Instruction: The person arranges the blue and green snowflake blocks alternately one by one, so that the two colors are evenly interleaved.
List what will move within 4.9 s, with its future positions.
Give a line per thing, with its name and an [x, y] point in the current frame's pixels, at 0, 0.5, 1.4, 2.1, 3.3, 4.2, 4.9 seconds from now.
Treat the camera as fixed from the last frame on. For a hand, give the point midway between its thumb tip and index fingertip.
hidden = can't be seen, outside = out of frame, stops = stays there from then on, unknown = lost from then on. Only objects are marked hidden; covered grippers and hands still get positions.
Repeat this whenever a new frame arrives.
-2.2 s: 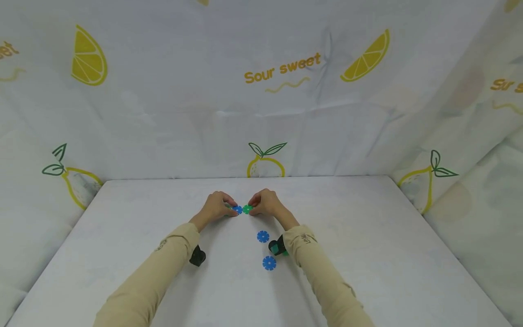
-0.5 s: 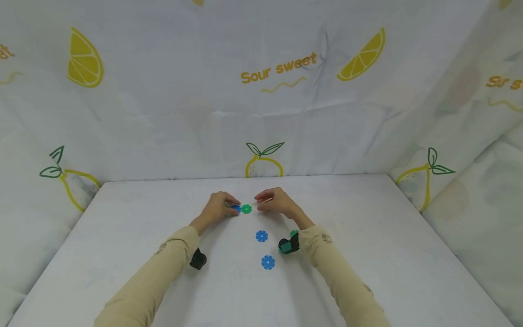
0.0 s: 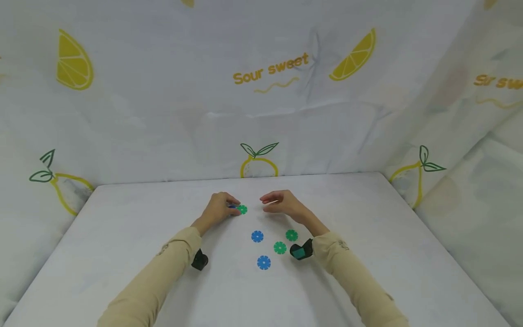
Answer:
blue snowflake block: [263, 263] [263, 263] [263, 263] [263, 263] [263, 261] [263, 247] [264, 231]
right hand: [269, 205] [280, 213] [271, 250] [268, 265] [268, 262] [269, 249] [271, 232]

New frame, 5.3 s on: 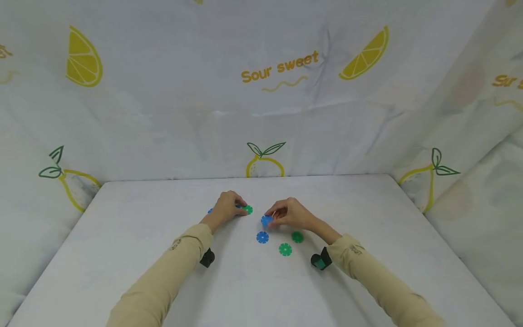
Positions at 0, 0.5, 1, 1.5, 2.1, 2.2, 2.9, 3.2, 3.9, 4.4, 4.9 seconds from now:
blue snowflake block: [266, 221] [263, 213] [261, 210] stops
left hand: [252, 211] [252, 210] [252, 211] [253, 210] [253, 211] [253, 211] [254, 211] [254, 211] [266, 209] stops
right hand: [274, 222] [270, 213] [267, 211] [268, 210] [266, 210] [266, 210] [266, 210] [266, 210] [284, 210] [286, 227] [290, 242]

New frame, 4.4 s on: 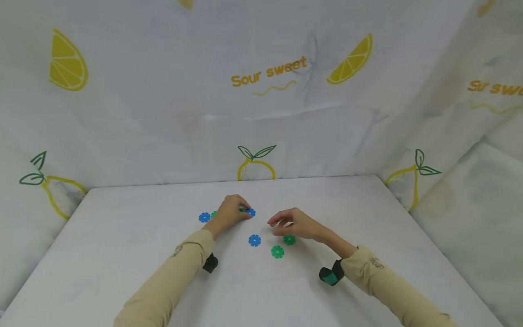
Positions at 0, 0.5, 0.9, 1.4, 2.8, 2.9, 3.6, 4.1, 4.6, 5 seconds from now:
green snowflake block: [277, 252] [277, 252] [277, 252] [276, 251] [279, 274] stops
right hand: [278, 229] [282, 243] [283, 249] [281, 253] [282, 271] [283, 275] stops

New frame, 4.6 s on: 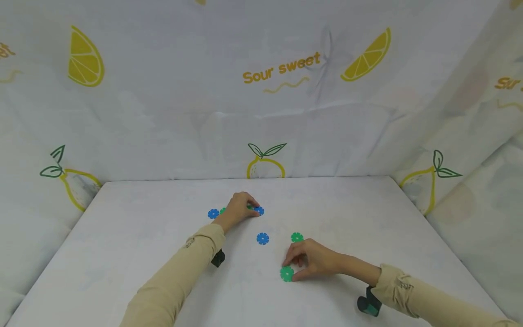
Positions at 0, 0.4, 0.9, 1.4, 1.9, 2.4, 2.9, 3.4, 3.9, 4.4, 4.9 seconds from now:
green snowflake block: [287, 273] [287, 274] [288, 269] [286, 246] [284, 226] [278, 217] [273, 212] stops
right hand: [292, 276] [292, 276] [293, 271] [294, 248] [291, 228] [286, 219] [280, 213] [276, 211] stops

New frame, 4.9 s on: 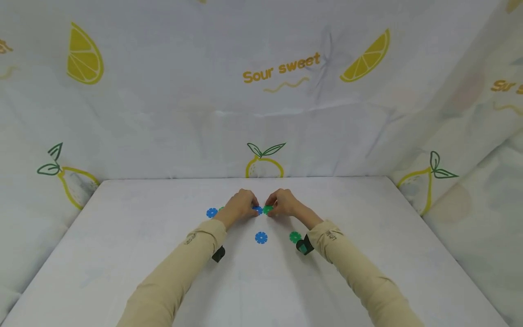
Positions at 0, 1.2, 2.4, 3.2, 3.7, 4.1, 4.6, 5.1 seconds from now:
blue snowflake block: [261, 238] [261, 238] [261, 238] [271, 264] [271, 264] [273, 263] [276, 257] [281, 240]
right hand: [273, 211] [296, 215] [270, 236] [274, 258] [276, 266] [278, 266] [283, 258] [288, 242]

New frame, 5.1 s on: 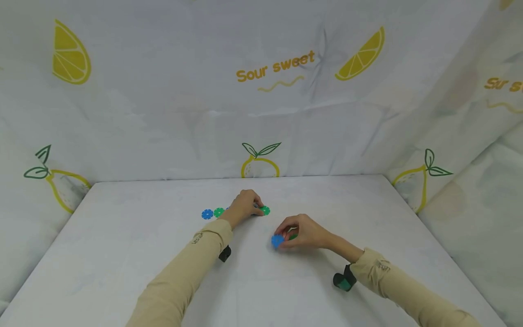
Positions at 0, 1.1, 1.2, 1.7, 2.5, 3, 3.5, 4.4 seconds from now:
blue snowflake block: [277, 241] [283, 213] [282, 212] [279, 211] stops
left hand: [269, 212] [269, 211] [269, 212] [269, 212] [269, 212] [269, 211] [270, 210] [280, 210]
right hand: [284, 243] [289, 215] [289, 214] [285, 212] [283, 211] [283, 211] [284, 209] [305, 229]

